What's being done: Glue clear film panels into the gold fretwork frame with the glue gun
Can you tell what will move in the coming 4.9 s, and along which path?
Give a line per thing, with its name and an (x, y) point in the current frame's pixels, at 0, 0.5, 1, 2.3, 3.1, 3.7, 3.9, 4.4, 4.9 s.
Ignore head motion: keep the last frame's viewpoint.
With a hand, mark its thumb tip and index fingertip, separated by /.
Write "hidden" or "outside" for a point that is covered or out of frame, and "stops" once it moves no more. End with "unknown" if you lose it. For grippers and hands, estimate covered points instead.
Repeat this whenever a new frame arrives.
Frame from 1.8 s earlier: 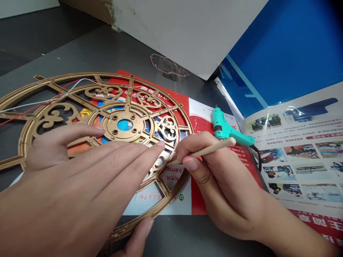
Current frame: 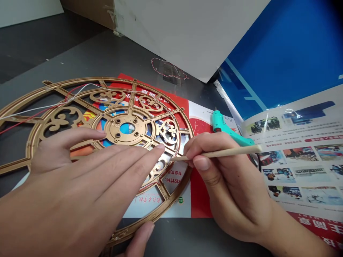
wooden stick: (217, 154) (212, 155) hidden (208, 156) (205, 158) (209, 157) (205, 158) (204, 158) (206, 155)
right hand: (186, 163)/(190, 175) (145, 140)/(168, 126) (222, 132)/(215, 135) (183, 162)/(190, 176) (184, 165)/(192, 180) (185, 163)/(193, 181) (183, 164)/(191, 181) (182, 165)/(193, 183) (183, 161)/(191, 178)

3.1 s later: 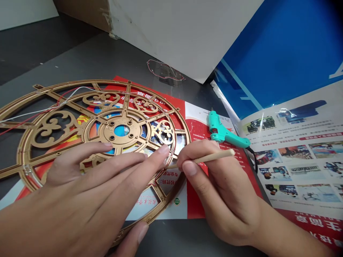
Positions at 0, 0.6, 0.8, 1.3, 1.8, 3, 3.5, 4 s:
left hand: (152, 212)/(173, 178) (137, 223)/(165, 176) unknown
right hand: (179, 167)/(186, 182) (180, 165)/(186, 184) (178, 166)/(185, 184) (177, 167)/(187, 185) (178, 163)/(186, 181) (144, 166)/(149, 142) (153, 165)/(152, 150) (179, 166)/(183, 181)

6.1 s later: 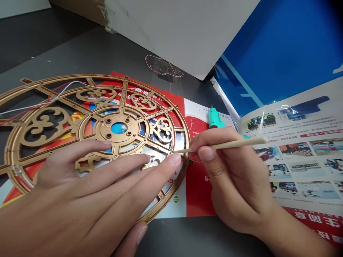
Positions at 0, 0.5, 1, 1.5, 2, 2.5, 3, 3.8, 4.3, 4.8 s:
wooden stick: (220, 146) (212, 147) (206, 150) (207, 154) (214, 157) (205, 166) (202, 162) (210, 165) (200, 177) (206, 167)
left hand: (128, 219)/(153, 172) (133, 221)/(160, 178) (133, 212)/(158, 163) (149, 213)/(168, 197) (150, 208)/(170, 192) (138, 221)/(166, 197) (137, 223)/(164, 161) (150, 218)/(168, 152) (152, 215)/(168, 146) (142, 216)/(171, 174)
right hand: (192, 149)/(190, 161) (187, 150)/(185, 163) (184, 154)/(185, 170) (186, 156)/(184, 170) (186, 161)/(187, 175) (180, 172)/(177, 186) (181, 167)/(186, 185) (185, 167)/(185, 178) (181, 179)/(181, 193) (185, 171)/(182, 183)

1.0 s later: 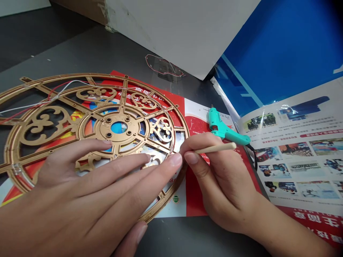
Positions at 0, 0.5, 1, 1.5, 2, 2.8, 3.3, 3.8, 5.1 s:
wooden stick: (205, 150) (206, 154) (213, 157) (203, 166) (200, 162) (209, 165) (199, 177) (205, 167) (208, 153)
left hand: (132, 212)/(157, 163) (148, 212)/(168, 196) (150, 207)/(169, 191) (137, 220)/(166, 196) (136, 222)/(163, 161) (149, 217)/(167, 152) (151, 214)/(167, 146) (141, 216)/(170, 173) (140, 230)/(168, 185)
right hand: (183, 154)/(184, 170) (185, 156)/(183, 170) (185, 161)/(186, 175) (179, 172)/(175, 186) (180, 167)/(185, 185) (184, 167)/(184, 178) (180, 178)/(180, 193) (184, 170)/(181, 182) (189, 154)/(184, 163)

